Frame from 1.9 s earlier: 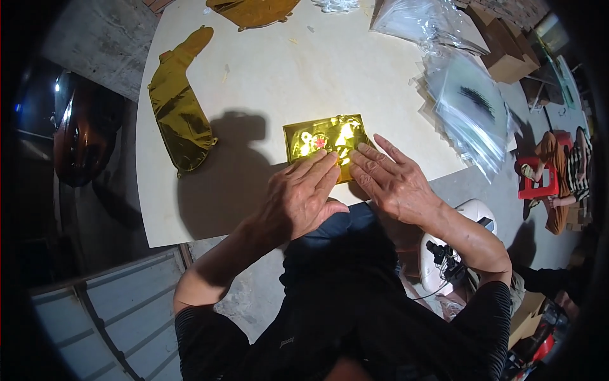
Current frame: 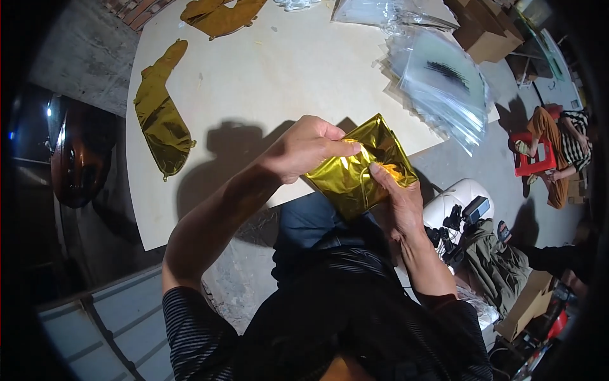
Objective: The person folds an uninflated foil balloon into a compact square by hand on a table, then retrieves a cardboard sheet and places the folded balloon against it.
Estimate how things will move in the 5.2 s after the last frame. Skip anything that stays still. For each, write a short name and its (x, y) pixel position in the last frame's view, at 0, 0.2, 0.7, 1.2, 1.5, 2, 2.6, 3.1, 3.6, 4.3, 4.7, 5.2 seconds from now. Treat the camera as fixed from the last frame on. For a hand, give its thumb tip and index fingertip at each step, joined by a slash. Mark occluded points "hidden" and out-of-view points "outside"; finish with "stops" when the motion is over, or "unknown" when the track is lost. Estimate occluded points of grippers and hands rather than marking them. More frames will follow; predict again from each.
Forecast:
folded gold foil balloon: (362, 169) (362, 169) (371, 164) (381, 157) (384, 156) (384, 163) (390, 159) (387, 160) (391, 157) (387, 158) (380, 157) (385, 155)
left hand: (355, 148)/(354, 155) (356, 151)/(356, 158) (342, 159)/(342, 154) (332, 156)/(338, 143) (334, 151)/(339, 145) (329, 145)/(340, 139) (337, 150)/(333, 142) (334, 144)/(336, 138) (341, 141)/(337, 137) (340, 143)/(341, 142) (330, 143)/(332, 151) (349, 146)/(344, 145)
right hand: (374, 165)/(371, 158) (372, 170)/(373, 157) (379, 166)/(381, 153) (396, 158)/(393, 146) (396, 160)/(396, 148) (398, 162)/(387, 156) (402, 162)/(399, 151) (399, 164)/(394, 151) (403, 162)/(404, 148) (396, 164)/(398, 153) (392, 161)/(391, 150) (394, 157)/(389, 160)

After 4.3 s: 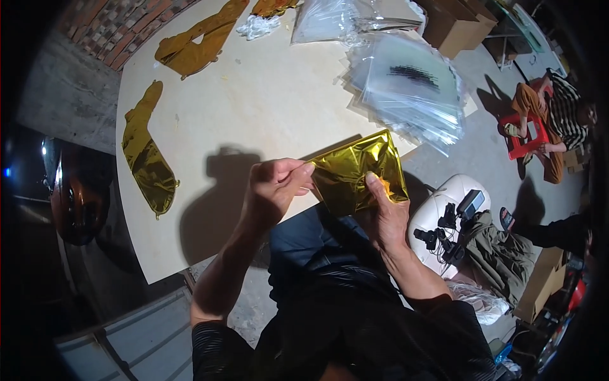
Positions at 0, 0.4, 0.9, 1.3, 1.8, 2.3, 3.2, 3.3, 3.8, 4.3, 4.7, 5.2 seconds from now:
folded gold foil balloon: (359, 174) (352, 175) (357, 171) (384, 167) (373, 178) (369, 170) (366, 168) (364, 169) (364, 166) (367, 168) (371, 168) (361, 178)
left hand: (307, 168)/(311, 166) (299, 169)/(304, 175) (319, 169)/(316, 167) (347, 89)/(349, 81) (387, 16)/(382, 11) (366, 8)/outside outside outside outside outside outside outside
right hand: (369, 179)/(372, 166) (364, 177)/(364, 165) (366, 173)/(363, 175) (394, 172)/(390, 177) (379, 188)/(382, 189) (376, 181)/(381, 175) (369, 178)/(375, 160) (369, 178)/(374, 160) (365, 177)/(370, 161) (370, 177)/(373, 163) (371, 179)/(377, 165) (363, 190)/(371, 176)

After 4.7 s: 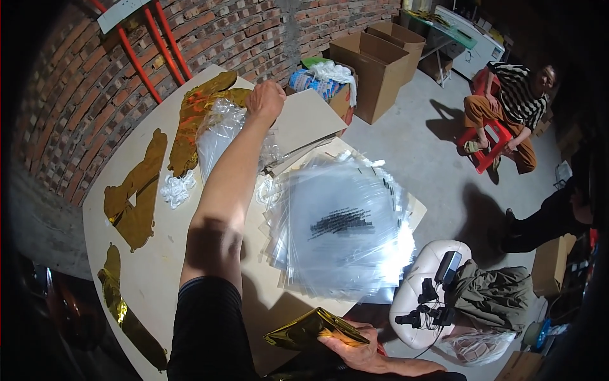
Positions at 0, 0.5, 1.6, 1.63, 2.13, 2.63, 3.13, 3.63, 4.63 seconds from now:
folded gold foil balloon: (316, 330) (312, 332) (308, 332) (308, 333) (306, 350) (321, 363) outside outside outside
grey cardboard sheet: (306, 122) (307, 120) (306, 102) (310, 99) (293, 96) (199, 354) (187, 368) (171, 370) (166, 372)
thin bunch of grey cardboard sheets: hidden hidden (308, 104) (312, 101) (291, 103) (188, 380) outside outside outside
left hand: (279, 96)/(280, 94) (277, 97)/(280, 97) (288, 65)/(288, 66) (291, 59)/(290, 60) (257, 35)/(255, 39) (170, 314)/(171, 312) (159, 340)/(160, 339) (151, 343)/(152, 342) (153, 354)/(143, 349)
right hand: (318, 340)/(321, 324) (316, 343)/(321, 327) (314, 342)/(316, 324) (314, 342)/(316, 325) (313, 358)/(314, 349) (329, 364)/(333, 360) outside/(295, 376) outside outside

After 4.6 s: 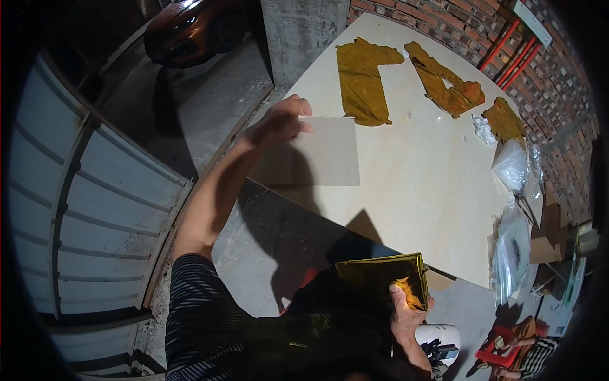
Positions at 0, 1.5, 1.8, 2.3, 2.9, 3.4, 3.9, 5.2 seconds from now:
folded gold foil balloon: (385, 281) (342, 198) (342, 197) (319, 160) (308, 160) stops
grey cardboard sheet: (309, 152) (308, 156) (305, 162) (289, 150) (285, 134) (280, 141) (291, 140) (286, 140)
thin bunch of grey cardboard sheets: (309, 152) (305, 156) (303, 162) (288, 150) (283, 134) (285, 141) stops
left hand: (307, 129)/(307, 115) (301, 119)/(305, 115) (295, 129)/(296, 121) (271, 117)/(269, 107) (263, 117)/(272, 112) (236, 105)/(235, 110) (267, 112)/(263, 113) (254, 108)/(255, 112)
right hand: (390, 286)/(395, 283) (349, 196)/(350, 194) (349, 196)/(350, 194) (325, 158)/(334, 162) (312, 151)/(312, 149) (309, 153)/(312, 154) (315, 155)/(318, 156) (315, 156)/(316, 154)

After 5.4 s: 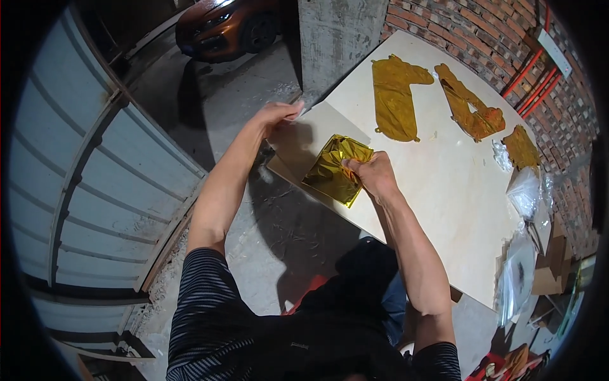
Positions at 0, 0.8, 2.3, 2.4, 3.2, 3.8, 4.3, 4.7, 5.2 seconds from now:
grey cardboard sheet: (319, 145) (321, 146) (318, 142) (316, 139) (323, 140) (323, 146) (326, 149) (326, 144) (331, 139)
left hand: (299, 112)/(296, 118) (284, 116)/(282, 119) (289, 112)/(286, 118) (289, 111)/(285, 118) (293, 114)/(289, 114) (278, 127)/(272, 128) (278, 143)/(270, 137) (274, 134)/(267, 134) (277, 129)/(275, 130)
right hand: (346, 164)/(347, 162) (349, 164)/(349, 165) (344, 163)/(350, 177) (343, 163)/(349, 176) (342, 167)/(345, 174) (339, 167)/(341, 173) stops

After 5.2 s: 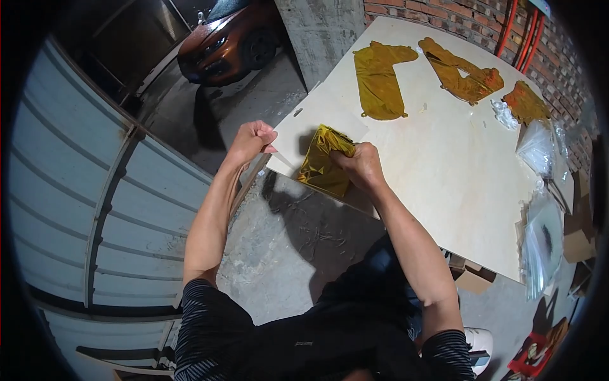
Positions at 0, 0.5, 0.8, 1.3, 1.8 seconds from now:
folded gold foil balloon: (326, 162) (419, 172) (489, 224) (494, 244) (484, 230)
grey cardboard sheet: (320, 131) (360, 132) (453, 166) (457, 193) (458, 192)
left hand: (275, 133)/(274, 134) (306, 122)/(310, 111) (400, 131)/(402, 130) (441, 151)/(435, 140) (493, 127)/(497, 120)
right hand: (334, 156)/(339, 160) (429, 171)/(433, 163) (499, 224)/(504, 213) (502, 247)/(508, 239) (490, 234)/(485, 238)

